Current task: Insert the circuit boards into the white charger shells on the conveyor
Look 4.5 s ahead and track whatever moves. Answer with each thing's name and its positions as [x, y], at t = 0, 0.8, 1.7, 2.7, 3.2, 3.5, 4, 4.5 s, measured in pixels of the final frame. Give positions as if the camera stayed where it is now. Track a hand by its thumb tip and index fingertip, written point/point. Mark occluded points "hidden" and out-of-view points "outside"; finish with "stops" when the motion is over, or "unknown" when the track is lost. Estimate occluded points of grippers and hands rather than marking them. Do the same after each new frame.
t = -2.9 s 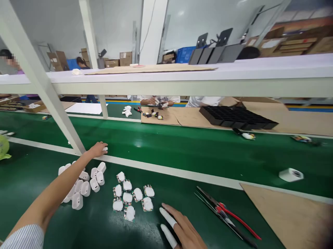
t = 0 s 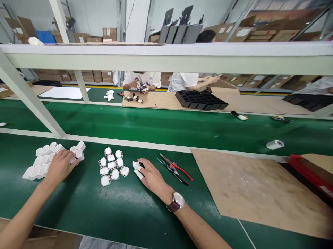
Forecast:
white charger shell: [73, 159] [130, 185] [131, 184] [126, 185] [129, 186] [132, 186] stops
circuit board with white pad: [136, 165] [137, 173] [147, 188] [137, 189] stops
metal tweezers: [170, 170] [170, 170] [170, 170] [170, 170] [170, 170] [170, 170] [170, 170] [162, 164]
left hand: [79, 160]/[76, 157] [130, 192]/[130, 191] [135, 193]/[139, 188] [132, 193]/[134, 174] [132, 197]/[135, 177] [132, 198]/[134, 176] [133, 202]/[137, 175] [132, 195]/[137, 178]
right hand: [138, 172]/[134, 169] [144, 179]/[137, 169] [153, 193]/[148, 181] [147, 196]/[138, 186] [140, 197]/[135, 190] [137, 197]/[131, 188] [139, 200]/[133, 193] [164, 174]/[163, 173]

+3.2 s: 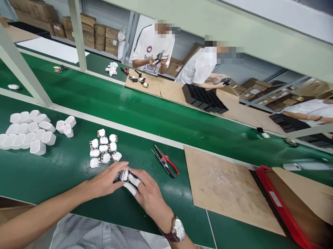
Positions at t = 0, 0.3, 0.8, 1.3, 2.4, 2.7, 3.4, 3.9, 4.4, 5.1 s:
white charger shell: [124, 175] [128, 177] [127, 177] [129, 177] [128, 176] [129, 176] [154, 183] [138, 120] [138, 110] [138, 110]
circuit board with white pad: [117, 156] [117, 156] [117, 156] [117, 156] [117, 156] [117, 156] [117, 156] [117, 156] [117, 155] [131, 161]
circuit board with white pad: [14, 87] [14, 87] [14, 87] [14, 87] [14, 87] [14, 87] [14, 87] [14, 87] [86, 107] [127, 148]
metal tweezers: [160, 162] [160, 162] [160, 162] [156, 153] [134, 174] [138, 172] hidden hidden [160, 169] [160, 169]
left hand: [121, 180]/[128, 163] [120, 181]/[127, 161] [121, 184]/[130, 161] [122, 178]/[129, 164] [122, 178]/[128, 162] [122, 179]/[127, 164] [127, 176]/[127, 177] [116, 124]/[114, 123] [89, 109]/[87, 103] [123, 150]/[125, 140]
right hand: [130, 183]/[127, 176] [127, 183]/[123, 173] [129, 185]/[124, 178] [158, 163]/[156, 162] [139, 177]/[136, 180] [148, 175]/[144, 175] [144, 173]/[143, 164] [153, 166]/[148, 158] [118, 160]/[120, 158] [140, 169]/[131, 159]

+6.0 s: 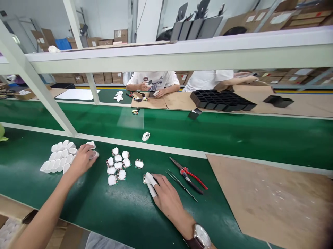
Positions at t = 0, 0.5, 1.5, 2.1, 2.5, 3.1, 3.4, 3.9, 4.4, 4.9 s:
white charger shell: [93, 155] [140, 183] [140, 186] [140, 186] [140, 188] [139, 186] [147, 189] [143, 158] [134, 137] [134, 137]
white charger shell: [91, 145] [91, 145] [91, 145] [91, 145] [91, 145] [91, 145] [91, 145] [91, 145] [102, 151] [116, 160]
circuit board with white pad: [147, 178] [157, 191] [149, 191] [146, 190] [145, 192] [144, 191] [148, 193] hidden hidden hidden
circuit board with white pad: [139, 164] [139, 164] [139, 164] [139, 164] [139, 164] [139, 164] [139, 164] [139, 164] [139, 163] [146, 168]
left hand: [98, 156]/[96, 158] [143, 196]/[145, 175] [143, 194]/[145, 174] [144, 198]/[146, 176] [142, 198]/[145, 178] [144, 199]/[147, 186] [144, 196]/[147, 200] [133, 155]/[131, 156] [109, 139]/[106, 132] [121, 163]/[124, 156]
right hand: [156, 186]/[149, 180] [162, 198]/[159, 184] [157, 200]/[150, 186] [152, 200]/[146, 191] [146, 200]/[142, 191] [158, 194]/[158, 192] [165, 192]/[163, 194] [168, 188]/[163, 177] [144, 171]/[141, 162] [151, 178]/[149, 172]

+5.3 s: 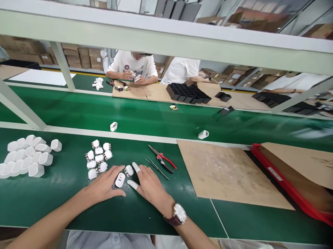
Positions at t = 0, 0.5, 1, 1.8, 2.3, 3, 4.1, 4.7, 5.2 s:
white charger shell: [120, 180] [119, 179] [116, 179] [117, 180] [119, 180] [125, 180] [101, 124] stops
white charger shell: [56, 145] [56, 145] [56, 145] [56, 145] [56, 145] [56, 145] hidden [97, 154] [117, 179]
circuit board with white pad: [129, 170] [132, 173] [127, 181] [123, 181] [123, 179] [122, 177] hidden hidden hidden
circuit board with white pad: [108, 154] [108, 154] [108, 154] [108, 154] [108, 154] [108, 154] [107, 154] [121, 161] [124, 182]
left hand: [124, 192]/[125, 167] [122, 186]/[124, 169] [122, 184]/[124, 167] [121, 187]/[123, 169] [119, 186]/[123, 169] [122, 179]/[122, 182] [83, 130]/[80, 123] [99, 159]/[102, 146] [117, 185]/[120, 166]
right hand: [132, 177]/[132, 170] [135, 178]/[131, 168] [135, 187]/[127, 180] [125, 189]/[120, 178] [125, 186]/[119, 181] [139, 184]/[134, 178] [114, 161]/[108, 159] [125, 168]/[121, 163] [129, 187]/[126, 173]

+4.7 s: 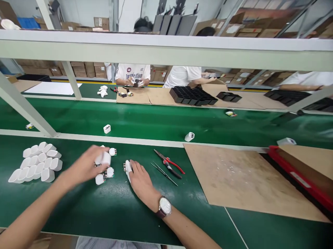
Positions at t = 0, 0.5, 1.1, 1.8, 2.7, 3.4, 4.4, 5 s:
white charger shell: [104, 159] [122, 184] [114, 182] [113, 183] [126, 185] [126, 176] [106, 131] [106, 131]
circuit board with white pad: [112, 151] [112, 151] [112, 151] [112, 151] [112, 151] [112, 151] [121, 157] [124, 166]
circuit board with white pad: [127, 166] [131, 187] [126, 185] [123, 186] [126, 188] hidden hidden hidden
circuit board with white pad: [30, 127] [30, 127] [30, 127] [30, 127] [30, 127] [30, 127] [89, 153] [93, 154]
left hand: [105, 164]/[108, 151] [124, 191]/[126, 171] [122, 189]/[124, 169] [121, 190]/[123, 171] [124, 193]/[126, 195] [120, 170]/[120, 171] [92, 153]/[94, 144] [62, 168]/[61, 171]
right hand: [131, 173]/[127, 168] [136, 193]/[132, 178] [137, 193]/[124, 182] [129, 191]/[123, 185] [137, 181]/[130, 173] [129, 193]/[130, 169] [122, 161]/[118, 158] [125, 172]/[120, 166]

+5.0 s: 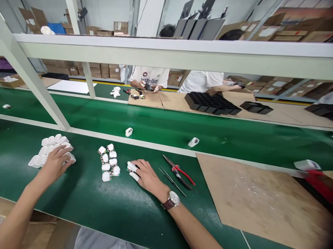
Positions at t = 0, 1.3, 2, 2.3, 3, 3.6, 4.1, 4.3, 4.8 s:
white charger shell: [70, 158] [131, 191] [129, 189] [130, 190] [130, 192] [129, 189] [133, 183] [125, 159] [103, 127]
circuit board with white pad: [131, 167] [141, 190] [133, 190] [132, 189] [131, 190] [130, 190] hidden hidden hidden
left hand: [74, 159]/[73, 162] [135, 197]/[139, 187] [134, 189]/[132, 181] [133, 189]/[133, 182] [130, 192]/[133, 190] [131, 198]/[132, 188] [130, 180]/[128, 183] [122, 151]/[119, 153] [92, 125]/[91, 123]
right hand: [132, 173]/[127, 166] [148, 198]/[143, 184] [141, 197]/[134, 186] [139, 196]/[133, 189] [133, 199]/[129, 196] [147, 189]/[144, 178] [152, 193]/[147, 185] [149, 190]/[145, 184] [124, 156]/[114, 152]

